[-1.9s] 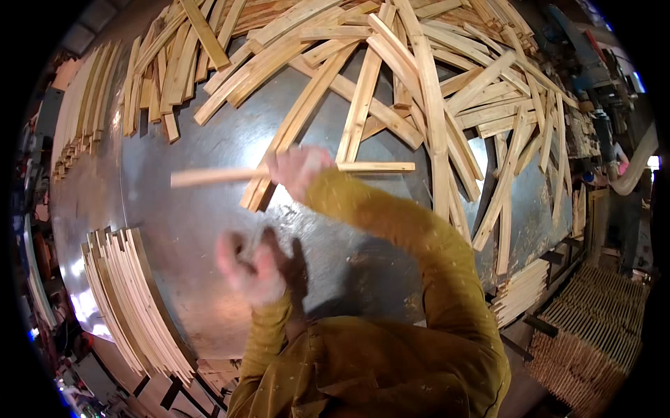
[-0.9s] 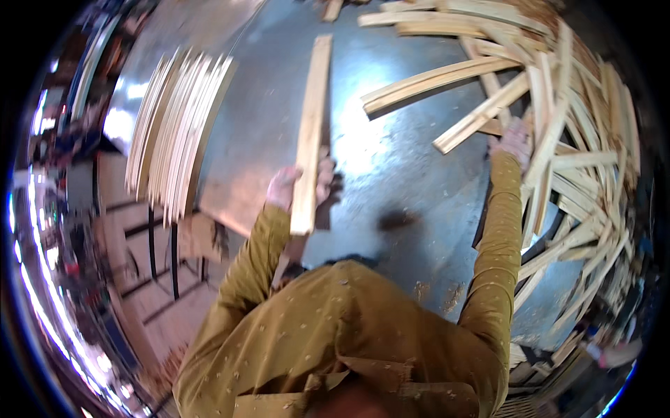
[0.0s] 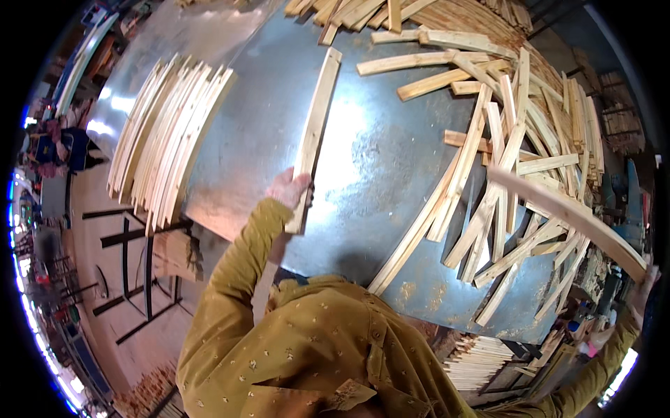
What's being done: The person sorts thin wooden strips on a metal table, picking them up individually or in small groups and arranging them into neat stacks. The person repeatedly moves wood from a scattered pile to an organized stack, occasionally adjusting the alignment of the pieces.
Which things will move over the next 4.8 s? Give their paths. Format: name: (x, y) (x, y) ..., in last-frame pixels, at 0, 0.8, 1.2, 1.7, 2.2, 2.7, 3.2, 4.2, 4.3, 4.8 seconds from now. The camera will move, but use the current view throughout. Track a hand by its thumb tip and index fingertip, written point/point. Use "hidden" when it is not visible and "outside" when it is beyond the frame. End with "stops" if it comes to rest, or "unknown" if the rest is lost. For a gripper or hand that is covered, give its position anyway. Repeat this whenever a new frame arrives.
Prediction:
pale wooden strip: (313, 136) (351, 161) (192, 137) (149, 128) (150, 119) hidden hidden hidden hidden hidden
long tan wooden strip: (421, 225) (420, 221) (412, 201) (373, 195) (364, 168) (338, 175) (332, 172) (267, 156) (272, 156) (273, 164)
long pale wooden strip: (465, 162) (464, 161) (439, 161) (412, 154) (378, 120) (372, 134) (294, 151) (259, 147) (266, 147) (264, 161)
smooth pale wooden strip: hidden hidden hidden hidden hidden (459, 175) (459, 175) (459, 175) (459, 175) (432, 176)
knotted tan wooden strip: hidden hidden hidden hidden hidden hidden hidden (483, 161) (483, 161) (450, 163)
left hand: (310, 174)/(309, 174) (352, 180)/(359, 176) (194, 155)/(184, 158) (147, 150)/(130, 143) (144, 144)/(136, 147) (281, 202)/(277, 175) (303, 181)/(302, 183) (265, 209)/(245, 175) (267, 208)/(247, 175) (363, 225)/(365, 205)
right hand: (638, 264)/(642, 247) (432, 186)/(464, 179) (400, 212)/(431, 193) (372, 203)/(405, 189) (375, 178)/(374, 155) (352, 173)/(370, 157) (317, 232)/(330, 208) (331, 172)/(342, 149) (430, 156)/(464, 149) (428, 191)/(419, 183)

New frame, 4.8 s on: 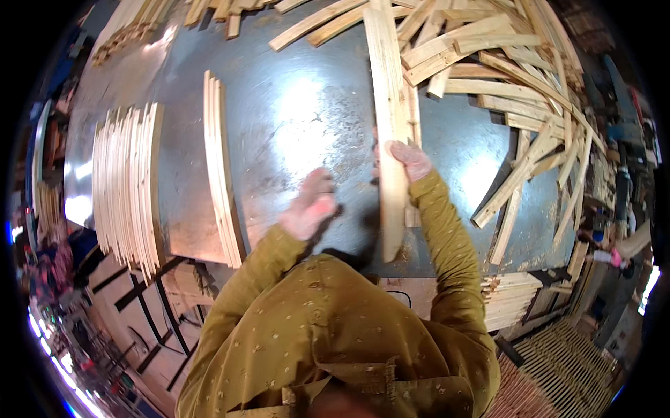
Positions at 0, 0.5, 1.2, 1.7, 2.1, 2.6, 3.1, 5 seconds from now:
smooth pale wooden strip: (388, 125) (265, 133) (209, 142) (211, 174) hidden hidden hidden hidden
knotted tan wooden strip: (401, 104) (347, 123) (227, 150) (220, 174) hidden hidden hidden hidden
knotty wooden slat: (412, 146) (412, 146) (412, 146) (314, 161) (234, 152) (235, 161) (235, 161) hidden
pair of wooden strips: hidden hidden hidden (456, 39) (466, 44) (469, 82) (382, 144) hidden
tan wooden slat: hidden hidden hidden hidden (481, 56) (476, 93) (443, 140) hidden
left hand: (326, 202)/(326, 179) (291, 192)/(273, 178) (257, 223)/(220, 207) (314, 201)/(309, 181) (250, 216)/(224, 196) (333, 156)/(313, 134) (364, 192)/(358, 174) outside
right hand: (390, 143)/(380, 136) (343, 163)/(342, 157) (296, 179)/(303, 157) (318, 173)/(321, 171) (395, 50)/(447, 65) (423, 131)/(462, 117) (392, 224)/(388, 207) (448, 45)/(470, 45)

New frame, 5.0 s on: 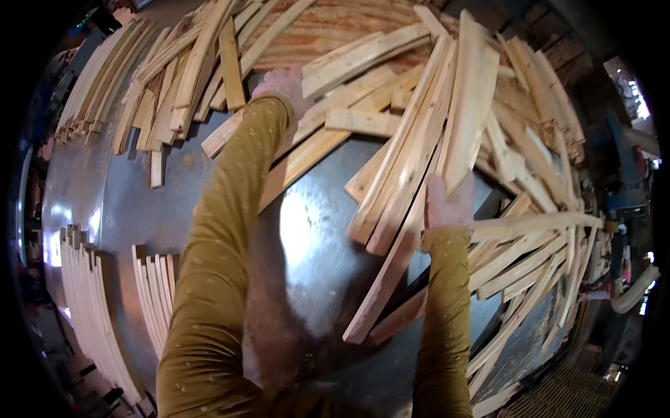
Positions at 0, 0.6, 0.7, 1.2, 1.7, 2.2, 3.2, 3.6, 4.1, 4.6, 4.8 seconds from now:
flat wooden strip: hidden (303, 340) (290, 340) (221, 343) (235, 378) outside (131, 349) (124, 333) (125, 359) stops
grainy wooden strip: (468, 110) (323, 299) (316, 304) (308, 318) (266, 354) (261, 402) hidden hidden hidden hidden hidden
light wooden strip: hidden outside outside outside outside outside (285, 358) (211, 351) (206, 350) stops
thin wooden slat: hidden hidden hidden hidden hidden hidden hidden (197, 342) (190, 341) (150, 336) (133, 326)
left hand: (312, 102)/(293, 71) (311, 384)/(311, 353) (291, 381)/(297, 361) (251, 382)/(234, 362) (259, 389)/(263, 375) (217, 404)/(189, 374) (154, 351)/(137, 337) (151, 352)/(127, 342) (213, 384)/(177, 362) (184, 392)/(174, 375) (158, 370)/(145, 361)
right hand: (435, 178)/(465, 168) (304, 369)/(330, 339) (293, 374)/(308, 341) (298, 368)/(311, 341) (270, 384)/(286, 358) (300, 412)/(295, 390) (304, 372)/(313, 346) (228, 364)/(235, 343) (166, 246)/(168, 223) (208, 283)/(225, 248) (316, 307)/(341, 278)

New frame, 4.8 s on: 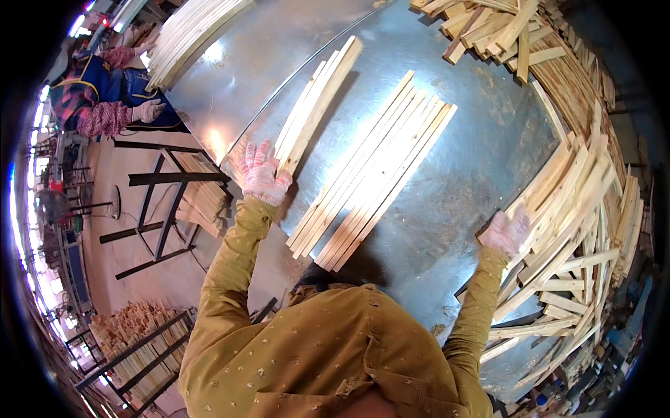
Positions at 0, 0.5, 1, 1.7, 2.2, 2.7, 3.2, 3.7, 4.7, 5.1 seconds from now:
thin wooden slat: (309, 120) (295, 146) (295, 146) (295, 146) (295, 146) hidden hidden hidden hidden hidden
narrow pale wooden strip: hidden (522, 245) (456, 235) (428, 218) (407, 197) (399, 178) hidden hidden hidden hidden
small bunch of wooden strips: hidden (559, 213) (497, 212) (458, 214) (422, 187) (411, 179) hidden hidden hidden hidden
planed wooden strip: hidden hidden hidden hidden (486, 132) (491, 180) (430, 233) (405, 192) hidden hidden
planed tan wooden strip: hidden hidden hidden hidden (514, 136) (461, 231) (459, 213) (403, 201) hidden hidden
bundle of aligned wooden strips: (368, 172) (368, 172) (368, 172) (368, 172) (368, 172) (368, 172) (368, 172) (368, 172) outside (336, 116)
left hand: (285, 176)/(275, 159) (350, 175)/(337, 147) (462, 235)/(448, 215) (453, 228)/(432, 189) (417, 227)/(394, 185) (436, 222)/(428, 191) (450, 208)/(442, 197) (400, 184)/(393, 161) outside (294, 145)/(297, 118)
right hand: (501, 212)/(526, 205) (504, 253)/(521, 249) (473, 258)/(469, 242) (442, 238)/(452, 228) (465, 162)/(496, 152) (485, 214)/(479, 196) (451, 265)/(455, 261) (373, 238)/(389, 228) (485, 25)/(504, 16) (334, 173)/(381, 157)

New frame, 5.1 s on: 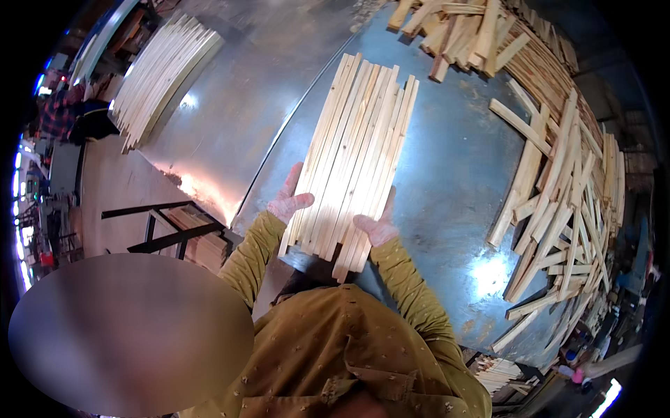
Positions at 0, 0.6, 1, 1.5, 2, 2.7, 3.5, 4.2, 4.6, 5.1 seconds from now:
bundle of aligned wooden strips: (351, 162) (192, 128) (178, 109) (192, 108) (211, 107) (211, 107) (211, 107) (211, 107) (211, 107) hidden
two pale wooden strips: hidden hidden hidden (538, 175) (533, 154) (453, 195) (403, 192) (366, 180) (340, 173) (342, 185)
broad wooden strip: hidden hidden hidden hidden hidden (556, 185) (461, 190) (378, 180) (350, 178) (346, 189)
slim wooden slat: hidden hidden hidden hidden hidden hidden hidden hidden (489, 199) (451, 229)
long wooden slat: hidden hidden hidden hidden hidden hidden hidden hidden (488, 234) (487, 257)
left hand: (311, 196)/(301, 164) (181, 158)/(173, 151) (188, 147)/(179, 129) (396, 201)/(398, 178) (493, 189)/(484, 165) (461, 220)/(458, 210) (412, 215)/(395, 197) (368, 238)/(336, 198) (337, 237)/(314, 200) (462, 238)/(454, 243)
right hand: (355, 215)/(392, 187) (194, 184)/(231, 159) (224, 154)/(232, 138) (469, 211)/(500, 211) (520, 216)/(537, 204) (512, 199)/(526, 175) (445, 188)/(445, 177) (467, 172)/(505, 167) (471, 254)/(500, 234) (474, 246)/(479, 228)

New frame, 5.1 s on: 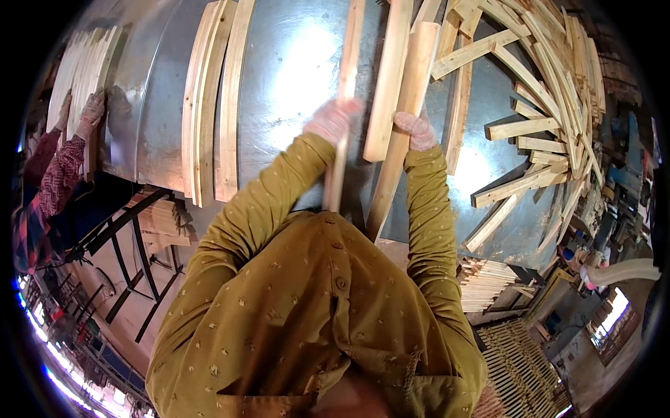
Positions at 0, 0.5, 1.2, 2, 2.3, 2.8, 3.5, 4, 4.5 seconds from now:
slim wooden slat: (345, 99) (276, 74) (224, 70) (146, 112) (143, 116) (151, 119) (138, 104) (123, 138) (120, 122)
smooth wooden slat: (389, 73) (336, 62) (220, 57) (140, 106) (143, 108) (155, 111) (142, 100) (136, 141) hidden
long wooden slat: (406, 120) (398, 71) (294, 69) (166, 136) (201, 104) (161, 117) stops
thin pale wooden strip: hidden hidden hidden (177, 120) (177, 120) (184, 122) (161, 94) (134, 116) (136, 123)
left hand: (352, 101)/(351, 113) (283, 73)/(267, 72) (223, 113)/(219, 94) (166, 126)/(149, 98) (150, 137)/(137, 125) (166, 138)/(154, 130) (158, 141)/(143, 136) (139, 143)/(140, 131) (134, 145)/(123, 145)
right hand: (391, 115)/(397, 95) (387, 114)/(409, 78) (330, 28)/(308, 12) (120, 64)/(109, 50) (221, 113)/(249, 71) (195, 135)/(224, 109) (181, 45)/(177, 48) (143, 79)/(138, 70) (136, 120)/(155, 90)

